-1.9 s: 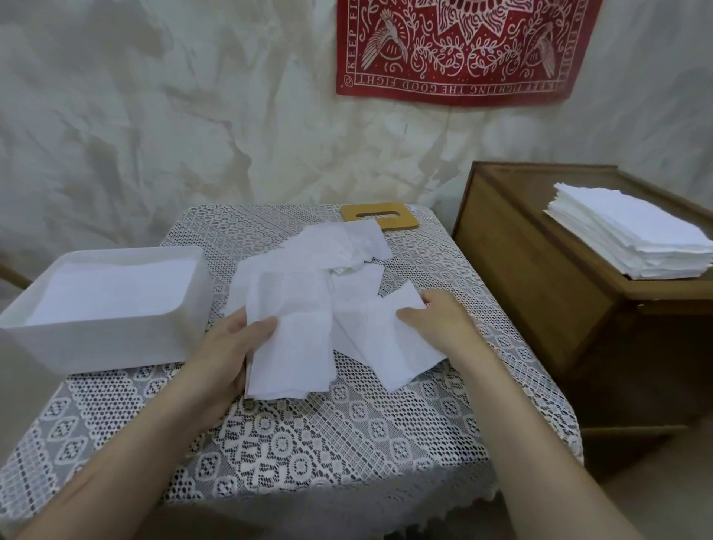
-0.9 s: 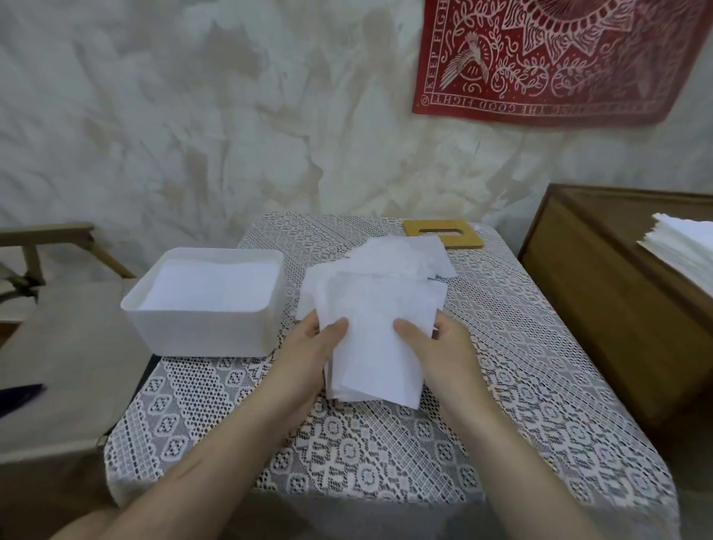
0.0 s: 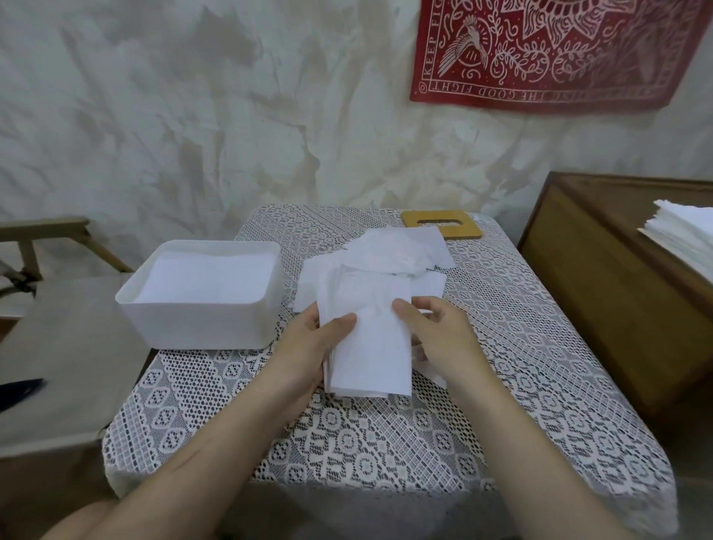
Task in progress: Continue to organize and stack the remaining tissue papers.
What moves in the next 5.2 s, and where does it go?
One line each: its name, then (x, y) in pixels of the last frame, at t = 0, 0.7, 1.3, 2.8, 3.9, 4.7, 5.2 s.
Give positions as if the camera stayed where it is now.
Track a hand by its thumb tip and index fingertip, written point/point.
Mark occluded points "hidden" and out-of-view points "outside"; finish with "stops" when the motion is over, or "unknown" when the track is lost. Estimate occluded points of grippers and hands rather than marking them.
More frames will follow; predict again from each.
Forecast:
stack of white tissues: (367, 334) (340, 336) (330, 344) (351, 339) (354, 336) (361, 336) (370, 338)
white tissue sheet: (430, 359) (430, 359) (424, 342) (483, 352) (482, 346) (470, 304) (406, 329)
white tissue sheet: (427, 286) (427, 286) (427, 286) (438, 354) (442, 346) (417, 303) (380, 332)
left hand: (353, 319)/(355, 306) (335, 321)/(332, 313) (322, 325)/(325, 318) (345, 324)/(345, 316) (347, 321)/(349, 311) (348, 315)/(353, 307) (353, 316)/(360, 308)
right hand: (389, 299)/(393, 303) (414, 320)/(408, 324) (425, 331)/(432, 329) (473, 337)/(469, 336) (465, 328)/(469, 331) (450, 286)/(446, 278) (415, 301)/(415, 315)

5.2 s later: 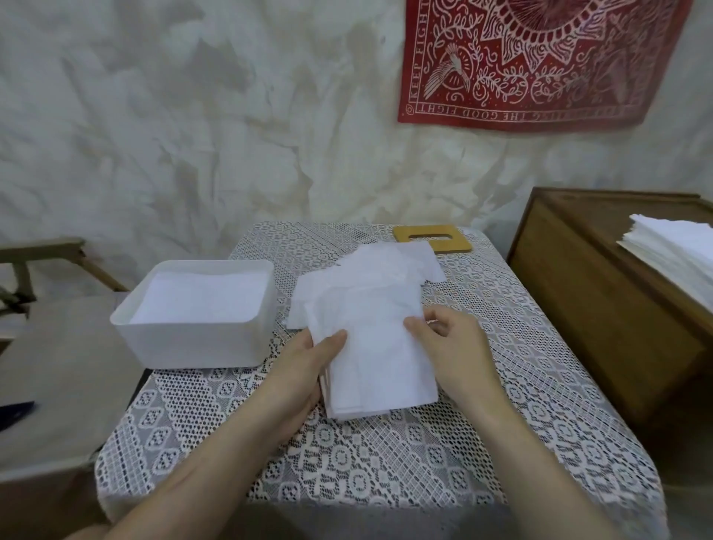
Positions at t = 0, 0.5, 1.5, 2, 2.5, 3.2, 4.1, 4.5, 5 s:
stack of white tissues: (362, 353) (363, 356) (327, 366) (325, 367) (328, 369) (343, 349) (355, 355) stops
white tissue sheet: (390, 346) (367, 353) hidden hidden hidden hidden hidden hidden hidden
white tissue sheet: hidden hidden hidden hidden hidden (426, 308) (420, 321) (422, 323) (421, 315)
loose pile of white tissues: (373, 268) (373, 268) (373, 268) (367, 272) (376, 285) (404, 306) (415, 300) stops
left hand: (345, 332)/(351, 323) (352, 338)/(356, 330) (310, 354)/(318, 344) (309, 353)/(318, 343) (309, 353)/(317, 344) (327, 336)/(333, 323) (340, 340)/(346, 327) stops
right hand: (405, 316)/(406, 330) (385, 323)/(388, 326) (359, 309)/(350, 287) (346, 301)/(344, 295) (387, 302)/(389, 295) (446, 321)/(441, 324) (446, 315)/(451, 326) (462, 325)/(462, 334) (452, 307)/(458, 316)

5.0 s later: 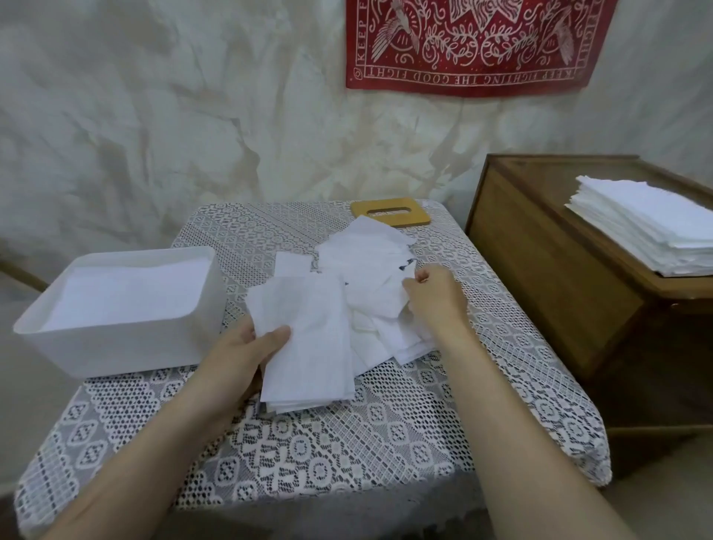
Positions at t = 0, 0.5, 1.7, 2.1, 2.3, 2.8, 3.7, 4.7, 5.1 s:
stack of white tissues: (305, 342) (306, 338) (300, 338) (317, 340) (312, 340) (307, 340) (308, 337) (325, 340) (320, 337)
white tissue sheet: (380, 292) (432, 290) (420, 317) (441, 335) (439, 316) (428, 329) (412, 321) (346, 324) (338, 325)
left hand: (289, 327)/(295, 311) (287, 326)/(296, 310) (284, 324)/(291, 309) (300, 329)/(309, 313) (297, 329)/(305, 314) (289, 326)/(297, 311) (291, 326)/(297, 308) (297, 312)/(306, 305) (293, 317)/(300, 307)
right hand: (411, 281)/(417, 290) (451, 285)/(440, 282) (434, 301)/(429, 308) (447, 318)/(443, 324) (443, 298)/(438, 302) (426, 310)/(434, 316) (418, 300)/(415, 305) (351, 300)/(349, 288) (375, 297)/(367, 302)

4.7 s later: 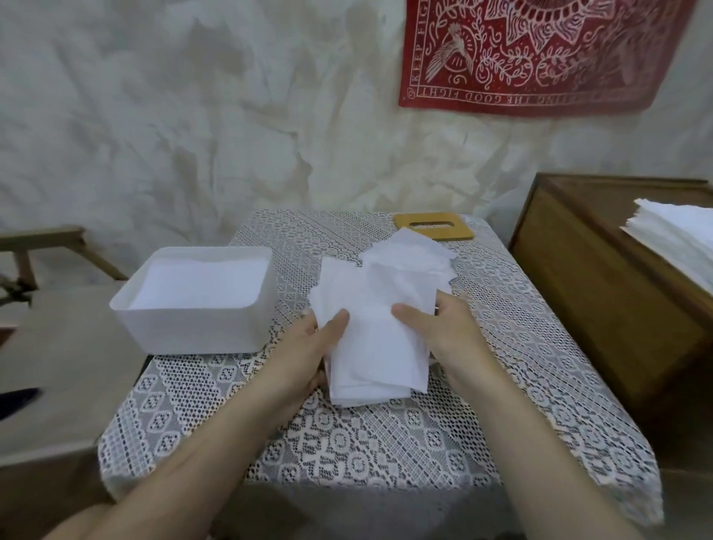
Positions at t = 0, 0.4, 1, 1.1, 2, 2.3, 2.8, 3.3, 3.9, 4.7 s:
stack of white tissues: (368, 342) (363, 339) (366, 342) (365, 345) (343, 352) (338, 355) (338, 343) (340, 342) (341, 340) (349, 335)
white tissue sheet: (389, 328) (381, 329) (370, 339) hidden hidden hidden hidden hidden hidden hidden
left hand: (344, 313)/(351, 307) (340, 318)/(345, 308) (350, 325)/(354, 311) (351, 327)/(356, 314) (311, 333)/(310, 313) (320, 349)/(310, 319) (313, 337)/(312, 316) (318, 330)/(315, 308) (318, 323)/(322, 309) (334, 311)/(335, 286)
right hand: (396, 306)/(394, 295) (418, 305)/(410, 309) (391, 301)/(397, 306) (385, 306)/(381, 318) (374, 370)/(375, 349) (373, 369)/(370, 356) (382, 360)/(386, 348) (382, 347)/(382, 349) (380, 341)/(380, 344) (367, 307)/(361, 298)

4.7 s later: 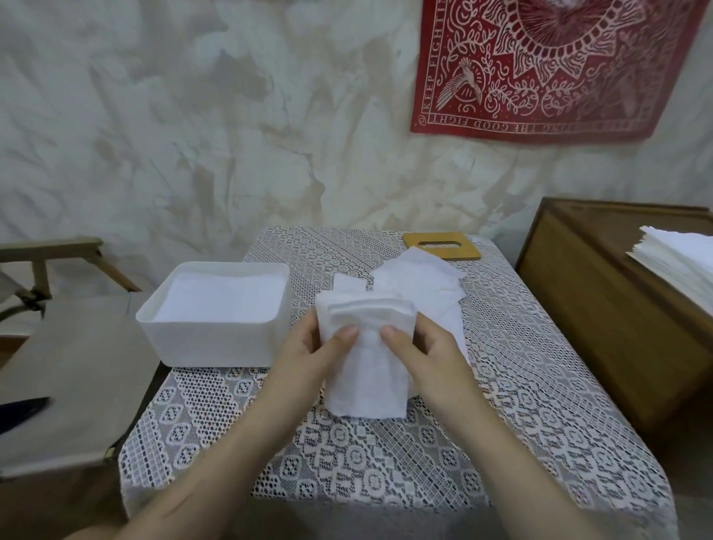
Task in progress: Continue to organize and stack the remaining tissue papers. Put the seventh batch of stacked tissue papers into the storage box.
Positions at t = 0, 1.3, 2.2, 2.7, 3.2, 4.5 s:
stack of white tissues: (367, 352) (375, 359) (361, 366) (362, 368) (358, 368) (238, 308)
left hand: (354, 328)/(354, 304) (340, 353)/(339, 328) (339, 340)/(333, 326) (344, 353)/(345, 333) (333, 341)/(337, 329) (197, 310)/(203, 299)
right hand: (385, 325)/(378, 316) (406, 351)/(409, 337) (380, 360)/(392, 333) (383, 359)/(383, 352) (393, 349)/(389, 345) (309, 309)/(289, 294)

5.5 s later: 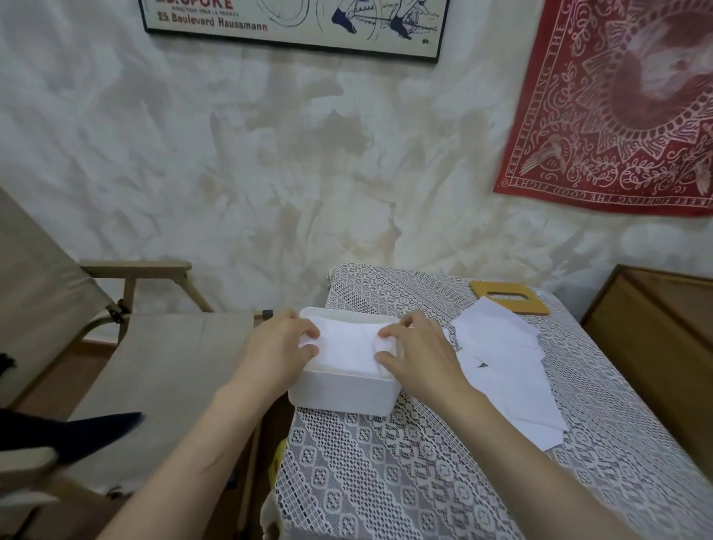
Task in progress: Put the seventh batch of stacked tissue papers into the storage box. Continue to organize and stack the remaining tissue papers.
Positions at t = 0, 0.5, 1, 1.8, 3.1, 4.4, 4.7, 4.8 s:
stack of white tissues: (346, 345) (363, 348) stops
white tissue sheet: hidden hidden (515, 410) (526, 418) (524, 427) (484, 413) (468, 408) (469, 410)
left hand: (313, 340)/(314, 328) (360, 345)/(359, 326) (461, 398)/(462, 379) (481, 421)/(476, 401) (483, 424)/(479, 409) (471, 397)/(470, 406) (459, 393)/(467, 389) (458, 395)/(468, 388)
right hand: (380, 349)/(380, 330) (413, 355)/(413, 338) (507, 411)/(504, 392) (503, 440)/(501, 446) (535, 405)/(539, 410) (527, 406)/(525, 404) (528, 410)/(541, 420) (527, 410)/(538, 417)

